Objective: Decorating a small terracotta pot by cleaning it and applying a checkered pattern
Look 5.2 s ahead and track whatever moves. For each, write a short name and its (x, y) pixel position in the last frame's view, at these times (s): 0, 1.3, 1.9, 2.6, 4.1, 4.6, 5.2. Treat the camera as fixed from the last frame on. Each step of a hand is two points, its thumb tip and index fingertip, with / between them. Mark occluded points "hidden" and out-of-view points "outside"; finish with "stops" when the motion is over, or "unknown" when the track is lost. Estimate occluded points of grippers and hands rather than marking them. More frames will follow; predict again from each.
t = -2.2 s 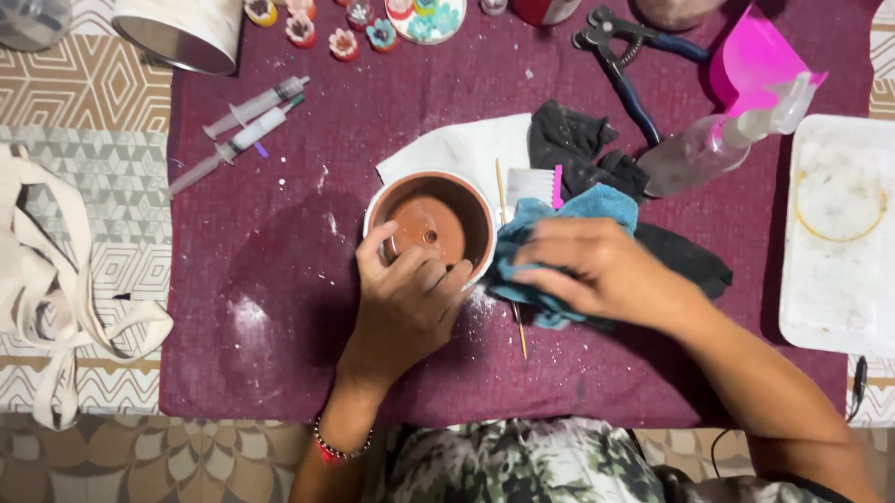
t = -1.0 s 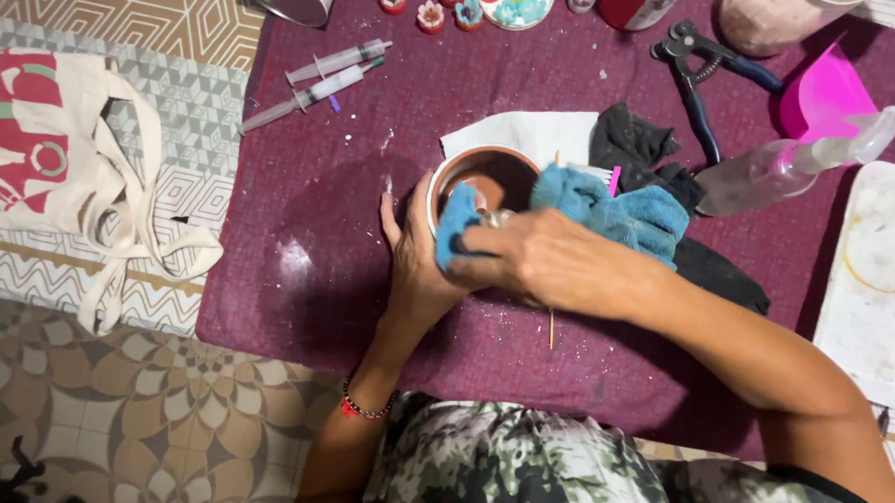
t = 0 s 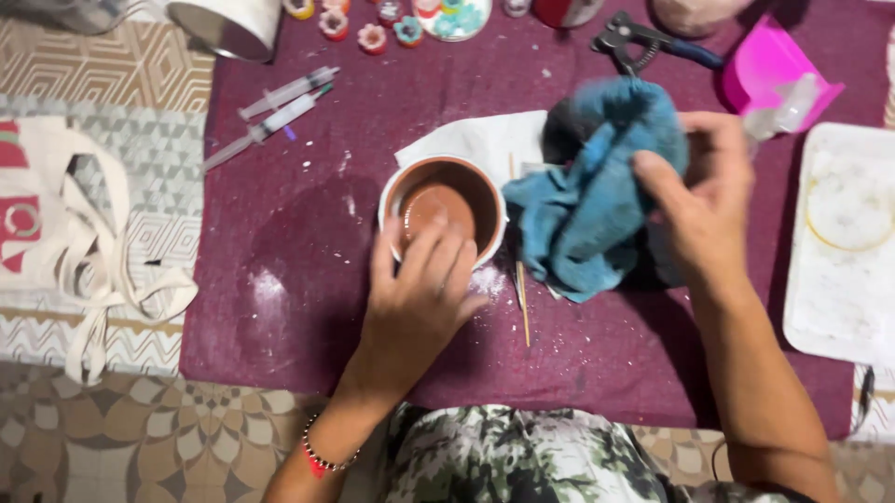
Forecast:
checkered terracotta pot: (442, 214) (452, 243) (458, 245) (491, 266) (488, 277) (442, 215) (463, 256)
blue cleaning cloth: (594, 189) (583, 242) (587, 254) (571, 267) (573, 267) (544, 285) (543, 288)
left hand: (488, 301)/(470, 243) (478, 300)/(476, 291) (482, 314)/(476, 283) (457, 348)/(447, 311) (480, 354)/(451, 328) (455, 284)/(402, 209) (455, 306)/(444, 267)
right hand: (641, 156)/(672, 128) (466, 183)/(447, 178) (488, 209)/(466, 172) (481, 196)/(468, 218) (508, 214)/(478, 193) (544, 223)/(536, 189) (511, 196)/(483, 174)

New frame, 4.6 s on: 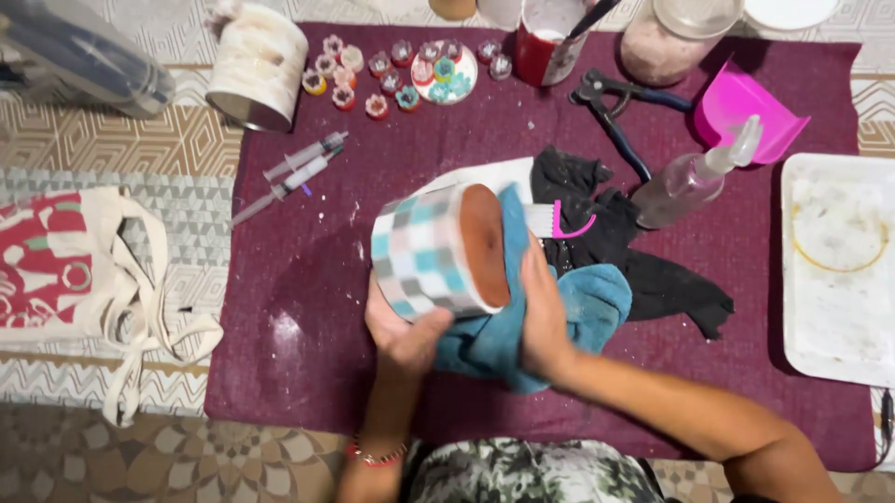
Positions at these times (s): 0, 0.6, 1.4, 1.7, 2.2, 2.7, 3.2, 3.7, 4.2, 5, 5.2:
checkered terracotta pot: (439, 253) (460, 290) (465, 293) (426, 301) (472, 303) (458, 271) (431, 280) (477, 274) (384, 197) (432, 254) (437, 257)
blue cleaning cloth: (538, 314) (536, 317) (542, 328) (539, 292) (554, 325) (533, 303) (520, 316) (546, 334) (777, 285) (694, 270) (694, 270)
left hand: (452, 315)/(402, 250) (453, 336)/(443, 300) (467, 357)/(443, 337) (461, 321)/(441, 314) (461, 378)/(431, 355) (452, 331)/(439, 301) (462, 342)/(437, 333) (463, 351)/(443, 325) (394, 259)/(367, 231) (414, 301)/(414, 265) (423, 298)/(423, 263)
right hand: (532, 256)/(526, 226) (500, 233)/(475, 216) (497, 242)/(473, 239) (442, 320)/(452, 252) (473, 243)/(456, 262) (483, 206)/(479, 219) (479, 246)/(454, 221) (476, 263)/(462, 275) (684, 313)/(685, 294) (540, 333)/(540, 287) (565, 278)/(558, 274)

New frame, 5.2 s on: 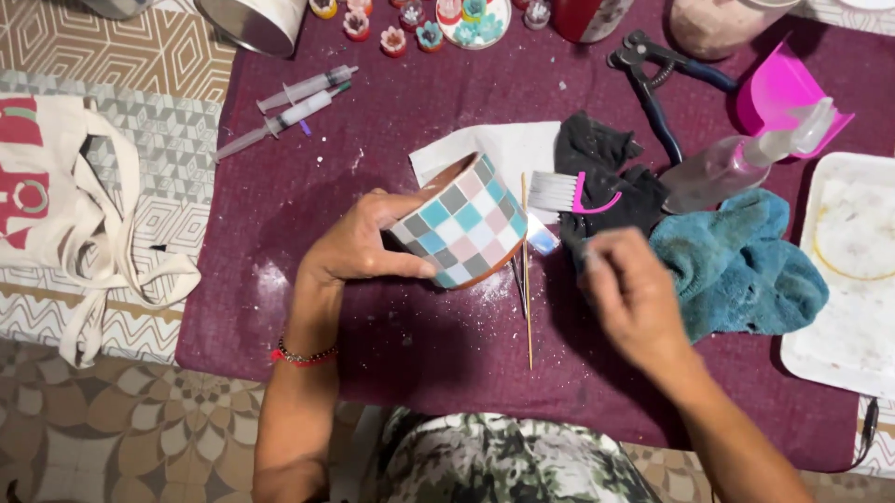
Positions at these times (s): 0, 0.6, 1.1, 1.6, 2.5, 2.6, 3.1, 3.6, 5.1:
checkered terracotta pot: (459, 221) (407, 156) (454, 201) (453, 219) (482, 210) (486, 208) (486, 203) stops
wooden skewer: (527, 272) (527, 272) (527, 272) (516, 275) (652, 207) (671, 199) (659, 184) (650, 189) (643, 188)
metal nail file with white handle: hidden (552, 307) hidden hidden (570, 309) stops
left hand: (438, 265)/(442, 225) (375, 207)/(369, 151) (438, 243)/(423, 225) (438, 265)/(428, 237) (475, 270)/(463, 256) (477, 267)/(465, 258) (485, 264)/(468, 259) stops
right hand: (594, 259)/(584, 254) (562, 304)/(572, 306) (518, 264)/(526, 215) (520, 282)/(516, 239) (537, 184)/(555, 181) (539, 187)/(561, 187) (520, 196)/(549, 201) (512, 200)/(541, 205) (508, 208)/(535, 212)

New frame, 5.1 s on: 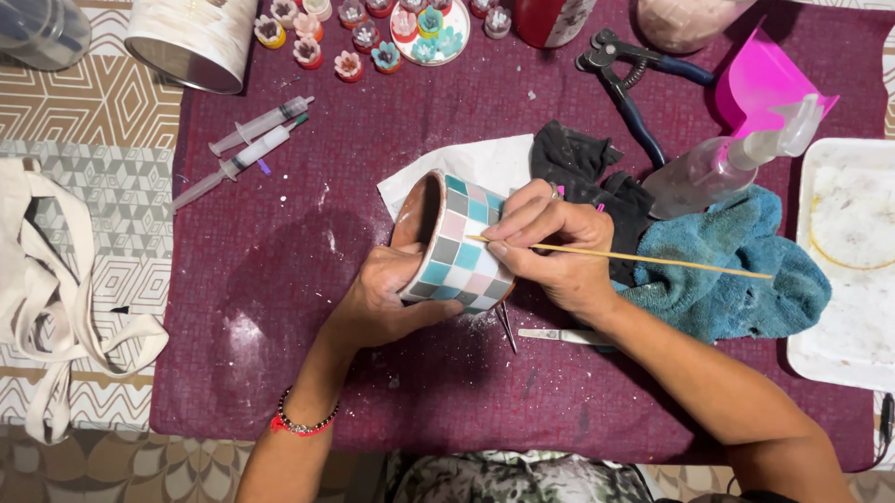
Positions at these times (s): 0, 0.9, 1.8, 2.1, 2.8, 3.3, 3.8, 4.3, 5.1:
wooden skewer: (620, 256) (614, 258) (612, 260) (623, 256) (554, 359) (539, 339) (532, 390) (559, 378) (614, 290)
left hand: (461, 304)/(446, 299) (460, 302)/(439, 299) (458, 303)/(438, 299) (454, 303)/(434, 299) (447, 306)/(425, 299) (454, 308)/(426, 304) (441, 302)/(420, 295) (441, 308)/(428, 277) (457, 305)/(446, 281)
right hand: (482, 247)/(512, 249) (485, 241)/(512, 245) (486, 237)/(513, 243) (514, 228)/(510, 220) (494, 353)/(460, 284) (486, 332)/(481, 265) (467, 363)/(443, 289) (506, 362)/(462, 316) (477, 266)/(505, 268)

